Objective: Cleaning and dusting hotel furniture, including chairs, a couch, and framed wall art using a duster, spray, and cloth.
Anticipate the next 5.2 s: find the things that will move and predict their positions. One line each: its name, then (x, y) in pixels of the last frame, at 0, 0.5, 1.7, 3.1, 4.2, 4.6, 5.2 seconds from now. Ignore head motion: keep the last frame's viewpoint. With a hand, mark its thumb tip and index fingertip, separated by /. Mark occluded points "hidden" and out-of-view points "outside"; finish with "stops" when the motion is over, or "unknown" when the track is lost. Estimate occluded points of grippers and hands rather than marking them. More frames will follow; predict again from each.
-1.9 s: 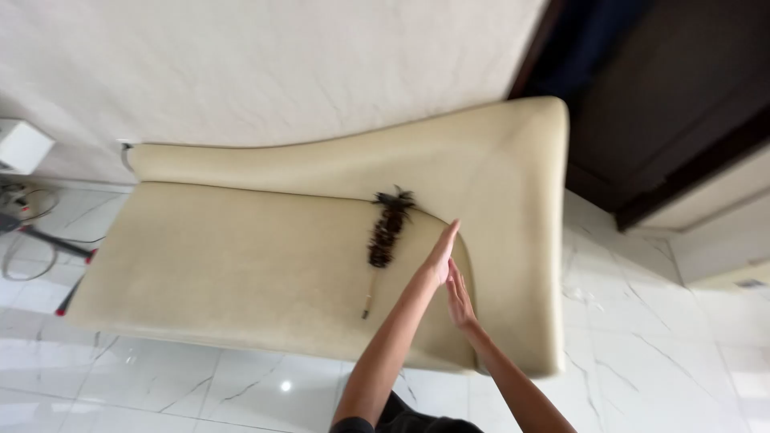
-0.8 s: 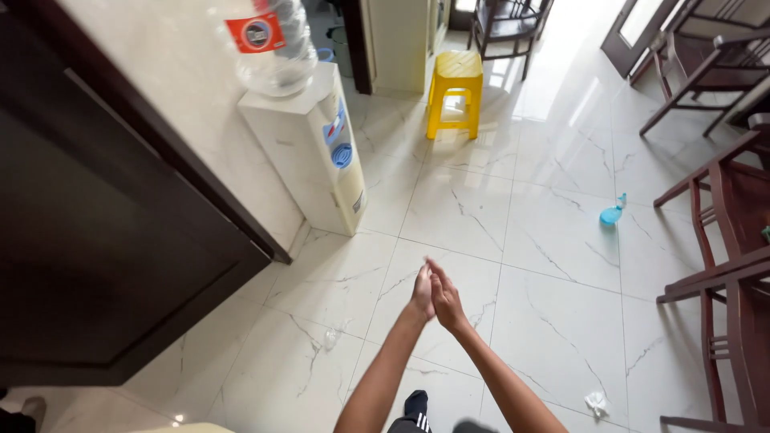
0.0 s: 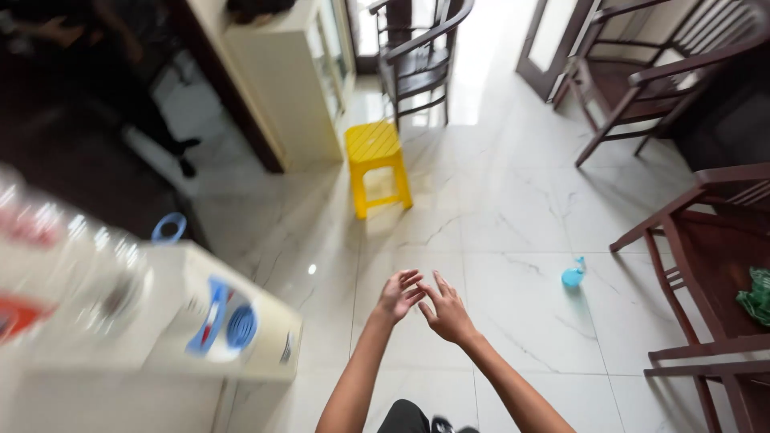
blue spray bottle: (573, 275) (573, 275) (573, 275) (599, 285) (762, 270) outside outside
green striped cloth: (757, 297) (757, 297) (757, 297) (761, 311) outside outside outside
left hand: (406, 269)/(419, 270) (412, 223)/(415, 225) (540, 203)/(539, 207) (584, 287)/(575, 282) (742, 282)/(736, 280) (754, 284)/(745, 285) (749, 279)/(750, 273)
right hand: (422, 298)/(421, 280) (452, 233)/(454, 228) (577, 266)/(574, 270) (725, 318)/(739, 319) outside outside outside

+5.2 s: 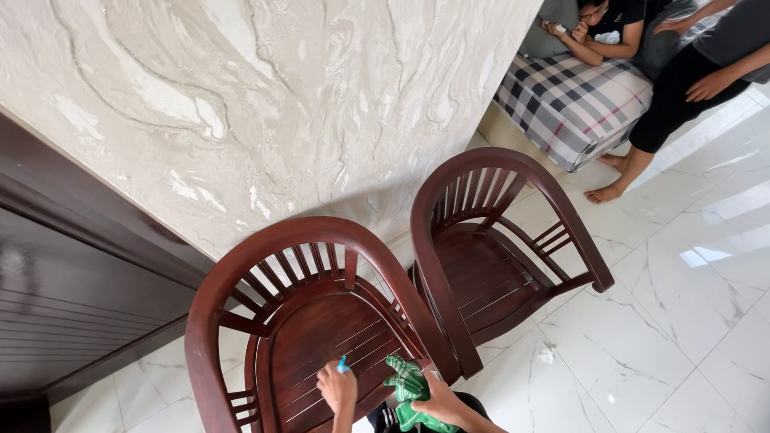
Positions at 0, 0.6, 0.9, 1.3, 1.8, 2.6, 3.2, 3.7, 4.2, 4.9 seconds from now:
blue spray bottle: (340, 367) (359, 383) stops
green striped cloth: (413, 391) outside outside outside outside outside outside outside outside outside
left hand: (347, 371)/(333, 365) (523, 425)/(506, 405) outside outside outside outside outside outside outside outside
right hand: (413, 404)/(416, 379) (504, 404)/(494, 403) outside outside outside outside outside outside outside outside

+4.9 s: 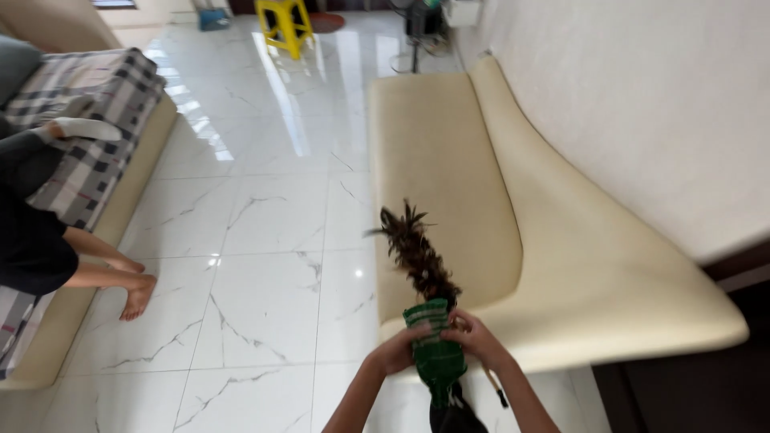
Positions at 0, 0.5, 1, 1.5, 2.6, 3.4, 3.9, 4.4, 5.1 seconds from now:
feather duster: (420, 261) (432, 376) outside outside outside outside outside hidden hidden
green striped cloth: (434, 346) outside outside outside outside outside outside hidden hidden
left hand: (428, 325)/(439, 321) outside outside outside outside unknown
right hand: (442, 331)/(444, 323) outside outside outside outside outside outside unknown

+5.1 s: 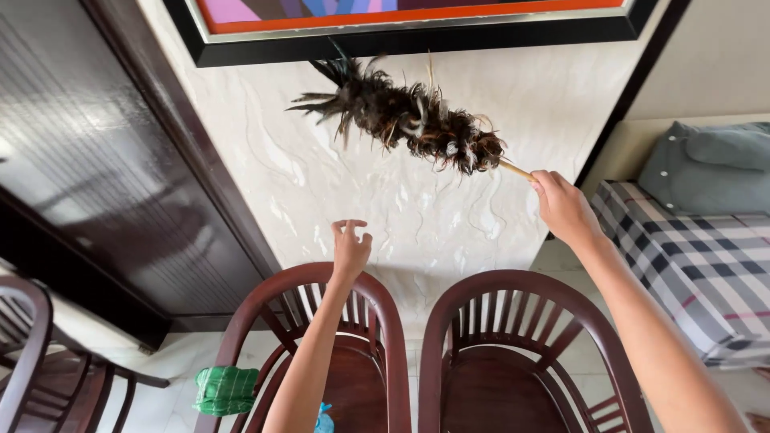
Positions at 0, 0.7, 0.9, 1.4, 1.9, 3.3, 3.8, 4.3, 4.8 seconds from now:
feather duster: (415, 123) (452, 139) (445, 159) (443, 187) outside hidden hidden hidden hidden
left hand: (367, 236)/(364, 225) (365, 94)/(331, 78) (373, 100)/(316, 81) (371, 120)/(340, 109) outside unknown
right hand: (535, 183)/(533, 179) (575, 124)/(563, 122) (549, 127)/(539, 127) (547, 157)/(533, 155) outside outside unknown

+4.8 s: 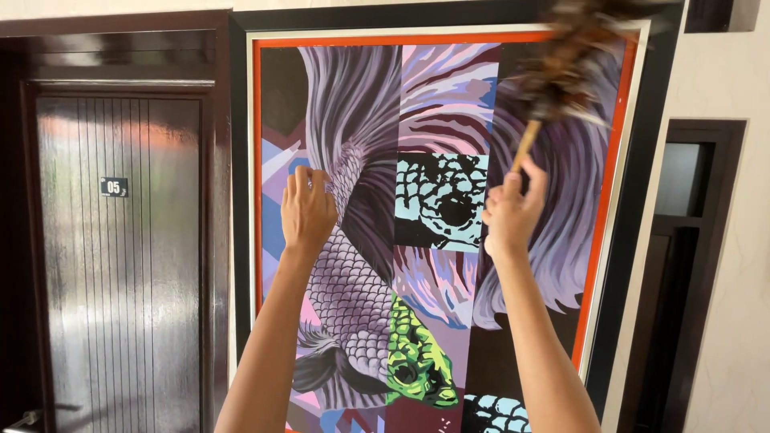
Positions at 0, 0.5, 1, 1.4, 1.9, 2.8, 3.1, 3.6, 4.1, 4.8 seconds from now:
feather duster: (575, 58) (547, 70) (520, 70) (355, 67) (248, 60) (297, 126) (262, 374) (291, 225) (337, 136) (322, 125)
left hand: (323, 194)/(325, 181) (323, 201)/(325, 187) (311, 215)/(314, 201) (308, 233)/(307, 220) (296, 271)/(298, 260) (321, 280)/(324, 277) (332, 292)/(335, 283) (348, 287)/(352, 277) (372, 288)/(375, 292) (354, 274)/(363, 277)
right hand: (519, 174)/(526, 161) (479, 177)/(484, 163) (434, 180)/(441, 165) (363, 180)/(364, 164) (330, 163)/(324, 150) (363, 203)/(356, 192) (393, 320)/(356, 316) (417, 249)/(394, 232) (399, 208)/(383, 186) (430, 194)/(417, 172)

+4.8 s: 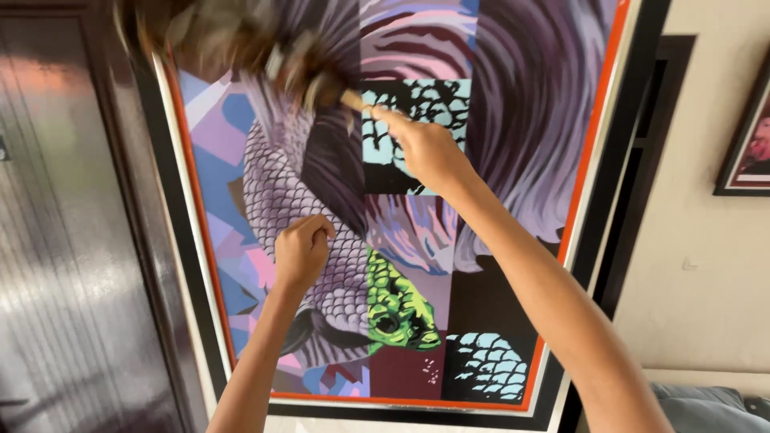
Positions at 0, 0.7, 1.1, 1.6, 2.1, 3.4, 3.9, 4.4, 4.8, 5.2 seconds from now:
feather duster: (253, 48) (575, 99) (640, 108) (515, 244) (603, 147) (536, 349) (584, 278) outside (512, 421) (469, 380)
left hand: (318, 231)/(328, 233) (393, 225)/(406, 228) (428, 246)/(443, 249) (443, 263)/(458, 265) (496, 294)/(512, 297) (470, 332)/(484, 337) (467, 330)/(480, 336) (463, 344)/(478, 349) (456, 354)/(471, 358) (443, 362)/(458, 365)
right hand: (396, 132)/(380, 106) (609, 215)/(614, 186) (689, 197)/(690, 172) (668, 298)/(655, 277) (657, 286)/(650, 263) (704, 400)/(687, 384) (765, 349)/(737, 329) (702, 421)/(668, 406) outside/(643, 420) (616, 429)/(589, 408)

